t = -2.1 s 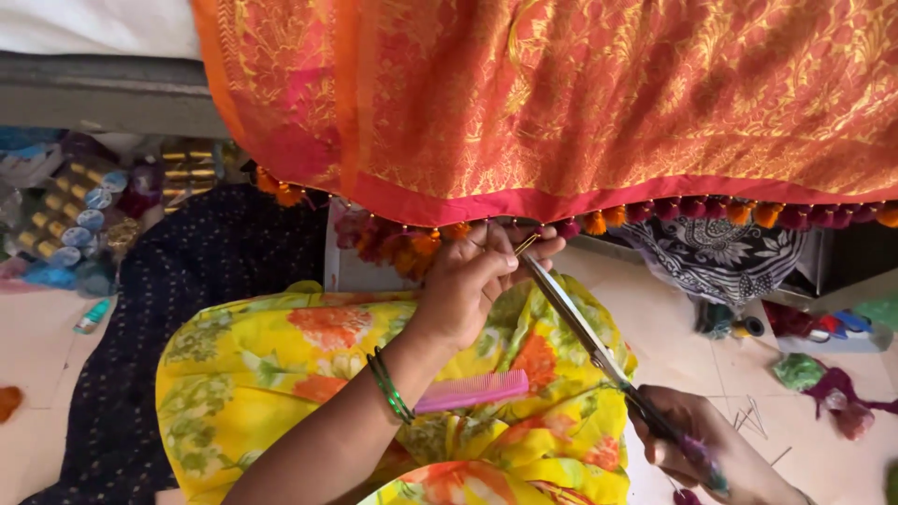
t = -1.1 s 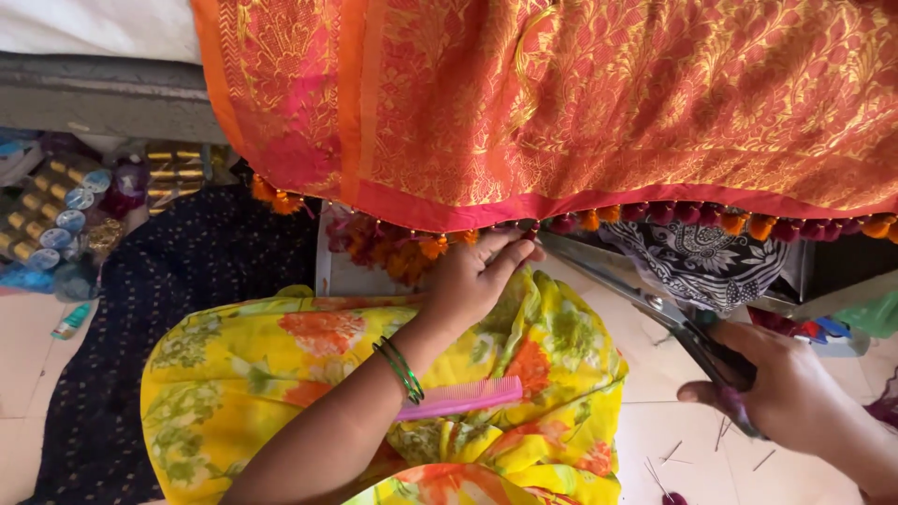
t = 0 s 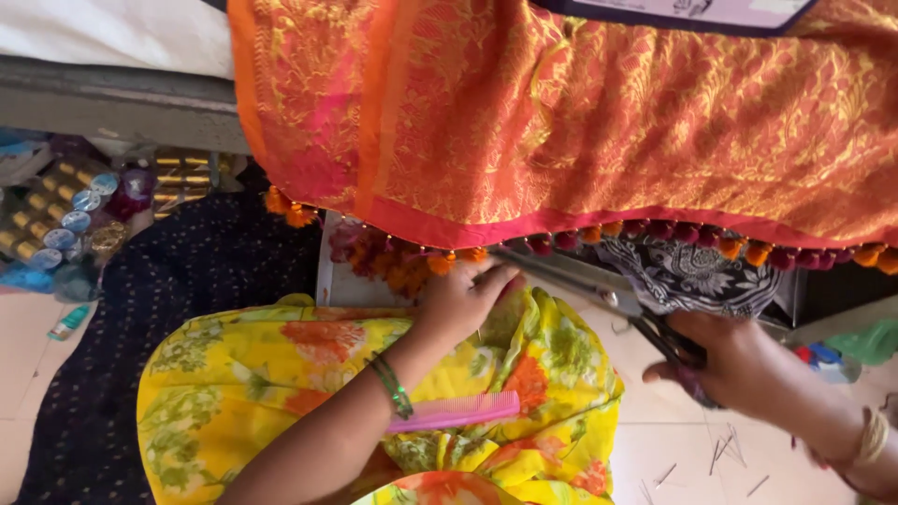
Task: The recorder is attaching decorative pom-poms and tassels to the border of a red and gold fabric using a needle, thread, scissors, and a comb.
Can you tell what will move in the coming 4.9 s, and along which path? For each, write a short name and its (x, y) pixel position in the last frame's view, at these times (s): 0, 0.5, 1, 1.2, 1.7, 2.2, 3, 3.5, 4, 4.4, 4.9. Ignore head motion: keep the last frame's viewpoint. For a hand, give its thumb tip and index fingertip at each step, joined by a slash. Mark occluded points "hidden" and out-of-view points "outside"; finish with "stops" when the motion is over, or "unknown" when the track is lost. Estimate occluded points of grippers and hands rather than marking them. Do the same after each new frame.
black-handled scissors: (617, 299) (531, 433) (529, 442) stops
pink comb: (455, 412) (455, 412) (455, 412) (455, 412) (455, 412) (455, 412) (455, 412) (513, 421) (794, 441) (725, 380) (647, 348)
magenta thread bundle with needle: (470, 313) (412, 346) (428, 353) (445, 301) (448, 291) (519, 336) (456, 354) (636, 358) (717, 385) (614, 362) (609, 363)
red and gold fabric with tassels: (561, 126) (526, 150) stops
left hand: (509, 268)/(515, 271) (432, 405)/(438, 416) (401, 385)/(413, 391) (386, 310)/(401, 311) (383, 311)/(378, 311) (444, 364)/(426, 364) (450, 358)/(458, 356) (647, 341)/(648, 347) (671, 370)/(667, 362) (563, 364)/(559, 369) (568, 384)/(562, 387)
right hand: (642, 380)/(678, 348) (590, 464)/(562, 441) (467, 348)/(456, 333) (514, 293)/(508, 283) (543, 291)/(546, 285) (626, 306)/(619, 310) (488, 388)/(490, 360) (564, 438)/(560, 420) (756, 447)/(761, 438) (692, 406)/(700, 403) (661, 394)/(671, 382)

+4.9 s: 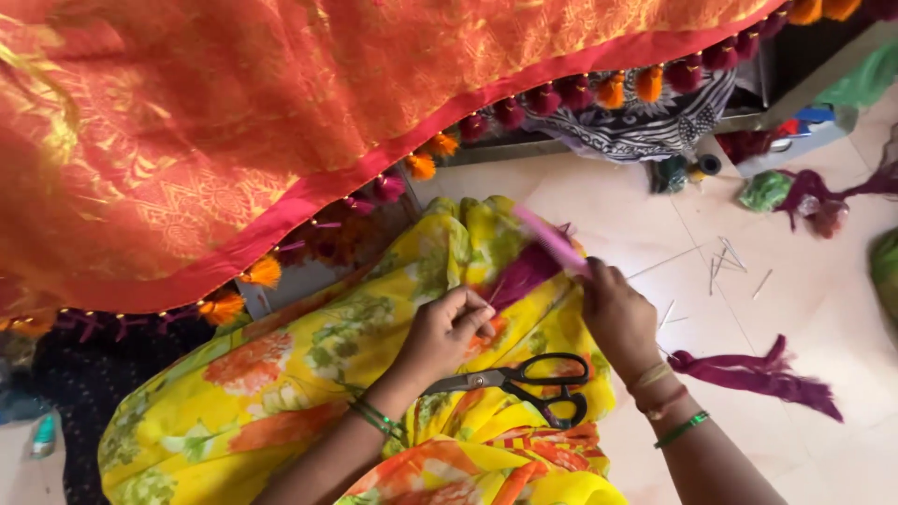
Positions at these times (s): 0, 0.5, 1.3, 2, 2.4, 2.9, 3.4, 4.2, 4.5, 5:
pink comb: (554, 244) (583, 230) (520, 266) (515, 255) (483, 294) (393, 364) stops
magenta thread bundle with needle: (522, 276) (520, 270) (491, 291) (451, 301) (265, 328) (359, 333) (532, 253) (463, 209) (439, 229) (428, 258)
red and gold fabric with tassels: (267, 112) (267, 112) (267, 112) (267, 112) (267, 112) (267, 112) (267, 112) (271, 65) (284, 67) (281, 56)
left hand: (487, 315)/(483, 319) (465, 314)/(461, 320) (438, 328)/(436, 333) (367, 348)/(368, 353) (206, 339)/(203, 334) (378, 371)/(369, 347) (150, 318)/(148, 309) (16, 308)/(27, 299) (310, 318)/(288, 217) (337, 225)/(330, 207)
right hand: (595, 279)/(602, 261) (593, 271)/(596, 257) (569, 302)/(573, 287) (550, 302)/(550, 277) (544, 316)/(535, 287) (380, 359)/(363, 350) (643, 174)/(618, 190) (531, 138)/(527, 136) (455, 219)/(448, 211) (454, 226)/(437, 206)

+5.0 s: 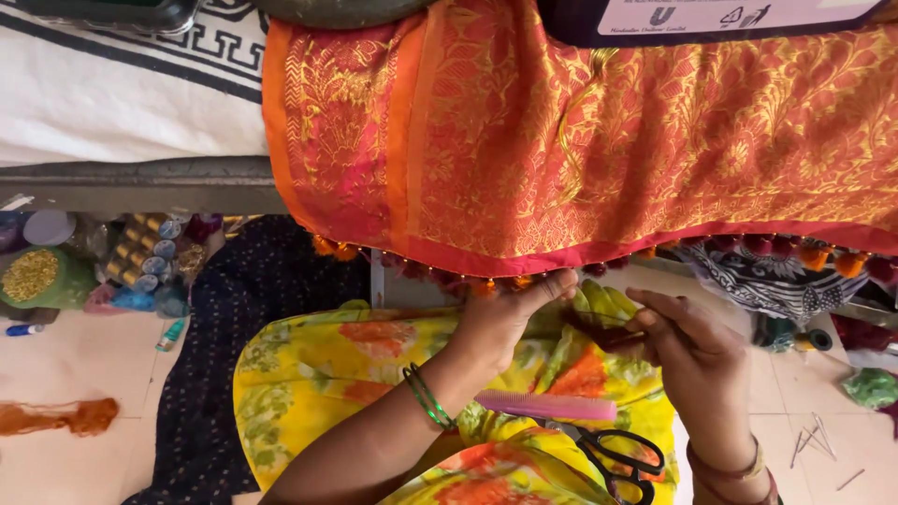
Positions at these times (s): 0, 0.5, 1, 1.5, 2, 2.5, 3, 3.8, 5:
magenta thread bundle with needle: (610, 334) (594, 314) hidden hidden hidden (612, 307) (616, 321) hidden (627, 301)
left hand: (566, 281)/(558, 263) (576, 302)/(574, 276) (579, 322)/(578, 313) (581, 323)/(582, 312) (584, 326)/(585, 315) (586, 323)/(584, 313) (603, 304)/(631, 308) (609, 312)/(617, 303) (611, 283)/(630, 273)
right hand: (647, 318)/(638, 296) (629, 317)/(615, 293) (636, 314)/(617, 297) (635, 310)/(615, 296) (631, 306)/(622, 297) (645, 303)/(640, 296) (659, 301)/(658, 292) (643, 293)/(662, 291) (697, 267)/(716, 272)

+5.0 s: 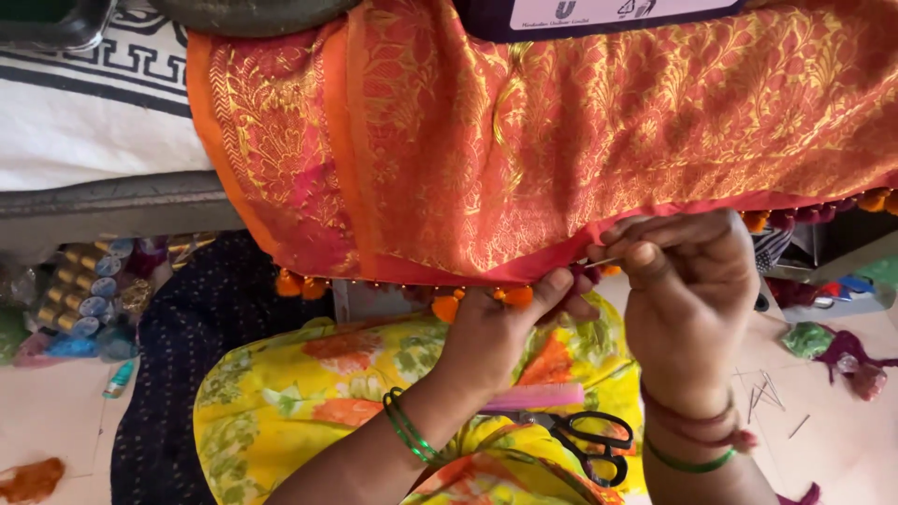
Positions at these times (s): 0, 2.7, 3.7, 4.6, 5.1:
magenta thread bundle with needle: (578, 283) (670, 363) (516, 301) (515, 313) (502, 308)
red and gold fabric with tassels: (519, 143) (508, 140) (517, 133) (517, 138) (507, 163)
left hand: (562, 268)/(580, 256) (538, 310)/(536, 299) (506, 293)/(516, 293) (501, 308)/(499, 303) (526, 260)/(539, 261)
right hand: (638, 245)/(655, 248) (875, 501)/outside (535, 273)/(522, 278) (537, 301)/(516, 314) (524, 405)/(512, 393)

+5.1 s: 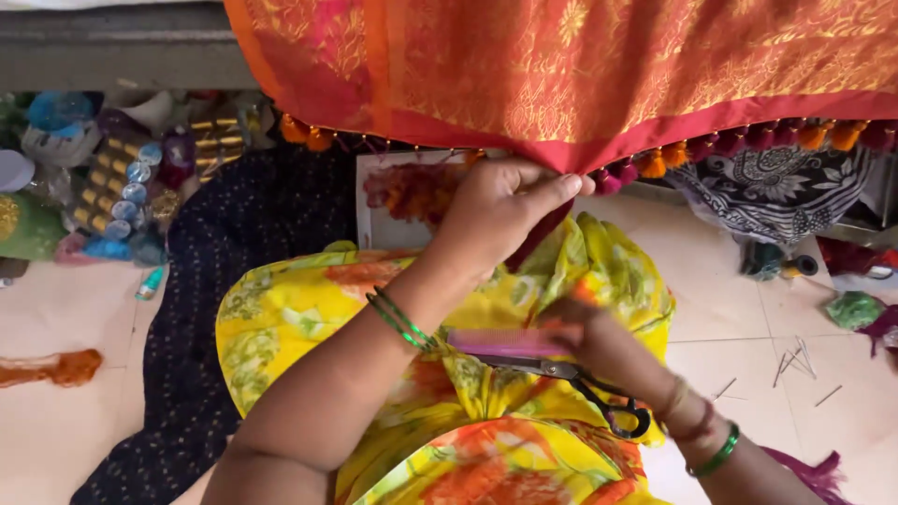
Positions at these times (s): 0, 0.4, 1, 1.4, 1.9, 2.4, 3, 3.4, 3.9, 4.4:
pink comb: (505, 342) (524, 337) (687, 252) (687, 217) (664, 202) (565, 336) (516, 336) stops
magenta thread bundle with needle: (542, 233) (542, 221) (533, 226) (522, 250) (527, 238) (537, 233) (566, 248) (562, 234) (577, 234) (568, 262)
red and gold fabric with tassels: (561, 67) (583, 42) (592, 14) (583, 16) (575, 23) (587, 19) (599, 37) (580, 28) (611, 35) (587, 25)
left hand: (573, 180)/(586, 184) (563, 173)/(576, 193) (557, 174)/(562, 187) (555, 178)/(559, 189) (552, 180)/(556, 183) (562, 187)/(569, 207) (553, 254)/(529, 226) (569, 204)/(575, 211) (576, 219)/(567, 209) (563, 203)/(575, 207)
right hand: (550, 344)/(538, 331) (537, 358)/(523, 339) (660, 278)/(621, 272) (664, 237)/(651, 235) (655, 217)/(623, 196) (576, 356)/(557, 332) (588, 214)/(566, 232) (585, 227)/(567, 210) (600, 208)/(577, 211) (579, 241)/(569, 252)

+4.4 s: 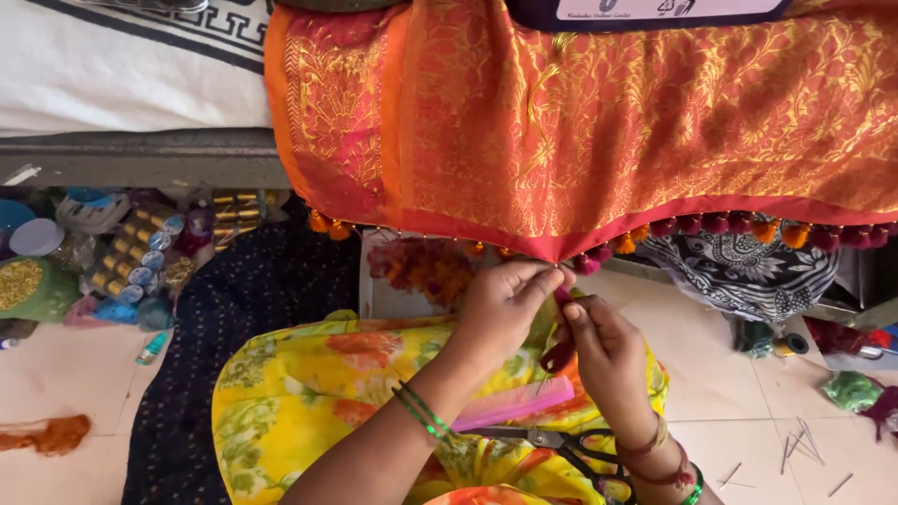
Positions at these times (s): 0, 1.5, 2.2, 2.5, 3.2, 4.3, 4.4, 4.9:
magenta thread bundle with needle: (563, 330) (538, 311) (543, 342) (544, 318) hidden (509, 292) (504, 289) (519, 288)
red and gold fabric with tassels: (575, 126) (573, 128) (569, 136) (556, 138) (566, 139) (540, 139) (550, 139) (566, 136)
left hand: (557, 275)/(569, 279) (532, 261)/(542, 259) (550, 284)/(567, 282) (555, 277)/(567, 282) (548, 274)/(558, 279) (531, 285)/(526, 275) (532, 281)/(529, 283) (534, 289)/(537, 285)
right hand: (573, 310)/(564, 319) (711, 460)/(701, 451) (559, 342)/(546, 297) (560, 349)/(568, 313) (609, 315)/(602, 301) (531, 251)/(512, 232) (567, 260)/(552, 241) (586, 327)/(565, 315)

